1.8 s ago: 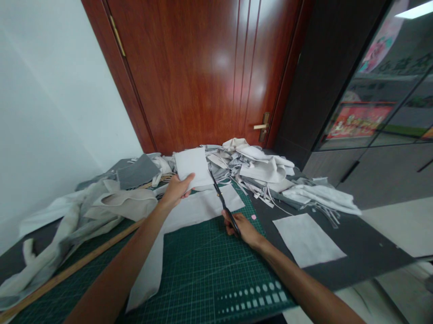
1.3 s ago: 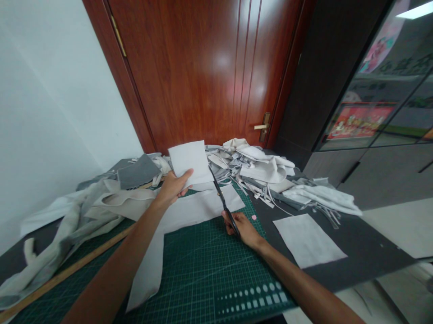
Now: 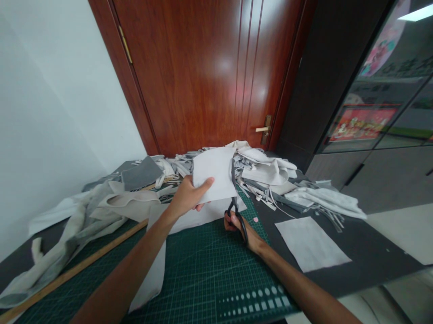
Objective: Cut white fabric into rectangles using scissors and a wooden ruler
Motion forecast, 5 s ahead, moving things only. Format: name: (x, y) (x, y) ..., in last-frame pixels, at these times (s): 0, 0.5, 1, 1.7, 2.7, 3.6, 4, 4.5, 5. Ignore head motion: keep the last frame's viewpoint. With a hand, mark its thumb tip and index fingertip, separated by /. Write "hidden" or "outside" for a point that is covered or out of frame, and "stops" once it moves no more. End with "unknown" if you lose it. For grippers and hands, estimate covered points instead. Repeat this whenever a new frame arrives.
white fabric rectangle: (214, 174) (214, 174) (212, 172) (211, 172) (211, 170) (211, 171) (211, 172) (214, 177) (220, 181)

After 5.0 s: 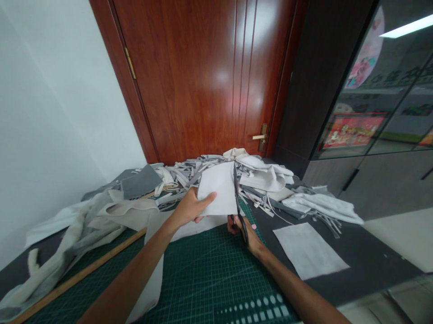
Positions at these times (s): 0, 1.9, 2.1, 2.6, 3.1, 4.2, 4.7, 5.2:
black scissors: (238, 202) (241, 199) (236, 203) (235, 203) (235, 208) (234, 212) (233, 212) (236, 216)
white fabric rectangle: (218, 188) (213, 183) (210, 180) (213, 183) (215, 185) stops
left hand: (218, 195)/(211, 200) (213, 189)/(208, 198) (211, 186)/(207, 194) (211, 188)/(206, 200) (212, 190)/(207, 202) (213, 191)/(208, 201) (212, 190)/(206, 200) (215, 195)/(209, 203)

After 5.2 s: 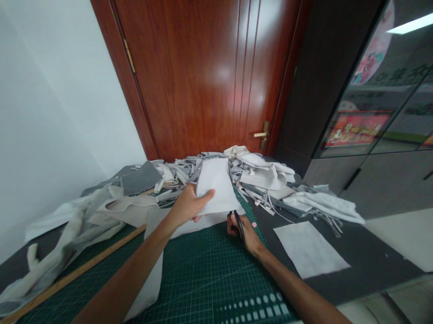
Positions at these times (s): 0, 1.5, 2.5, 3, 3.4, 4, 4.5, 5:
black scissors: (236, 214) (240, 210) (238, 212) (242, 196) (237, 203) (238, 206) (240, 218) (238, 218)

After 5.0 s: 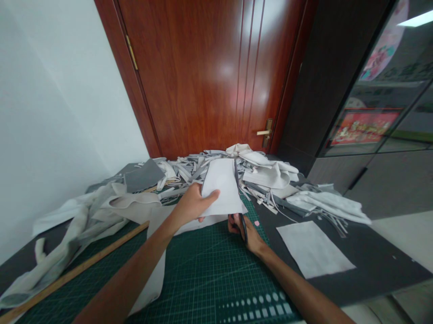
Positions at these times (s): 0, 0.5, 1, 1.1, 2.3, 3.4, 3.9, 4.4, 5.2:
black scissors: (241, 216) (240, 217) (240, 213) (240, 213) (241, 209) (226, 198) (225, 205) (226, 204) (227, 213)
white fabric rectangle: (221, 187) (221, 187) (219, 186) (219, 186) (219, 189) (196, 243) (196, 269) (200, 260) (171, 227)
left hand: (218, 193)/(214, 199) (219, 193)/(214, 200) (218, 192)/(214, 194) (218, 192)/(214, 194) (218, 196)/(212, 194) (199, 240)/(188, 243) (194, 242)/(183, 252) (199, 232)/(201, 231) (161, 209)/(158, 217)
right hand: (234, 213)/(234, 231) (233, 213)/(234, 232) (232, 214)/(236, 232) (231, 214)/(236, 232) (234, 212)/(238, 230) (229, 214)/(237, 224) (234, 215)/(240, 216) (231, 220)/(238, 220) (233, 229)/(238, 225)

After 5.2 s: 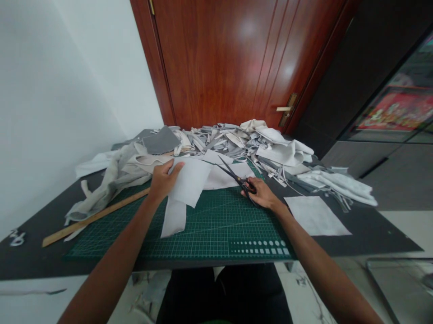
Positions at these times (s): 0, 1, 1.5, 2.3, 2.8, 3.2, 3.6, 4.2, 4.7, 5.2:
black scissors: (238, 179) (233, 183) (232, 184) stops
white fabric rectangle: (190, 181) (202, 191) (201, 191) (200, 190) (201, 190) (200, 189) (199, 188) (200, 188) (199, 188) (200, 193)
left hand: (183, 164)/(179, 172) (198, 176)/(189, 186) (196, 175)/(188, 185) (194, 174)/(188, 183) (195, 175)/(187, 184) (194, 174)/(187, 183) (193, 173)/(187, 181) (193, 173)/(186, 182) (192, 173)/(185, 183) (198, 177)/(190, 184)

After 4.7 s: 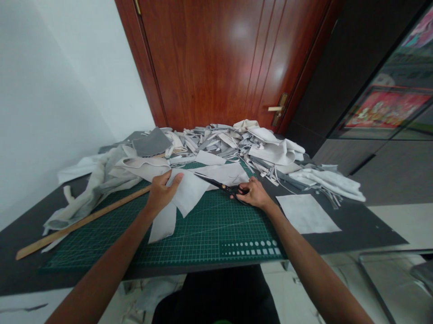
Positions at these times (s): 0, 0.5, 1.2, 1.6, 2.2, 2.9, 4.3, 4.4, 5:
white fabric rectangle: (189, 191) (190, 195) (194, 197) (194, 197) stops
left hand: (181, 175)/(174, 186) (187, 179)/(179, 187) (190, 180)/(188, 184) (192, 181)/(189, 186) (192, 182)/(192, 185) (191, 181)/(191, 184) (192, 181)/(193, 183) (192, 181)/(193, 182) (195, 184)/(196, 181)

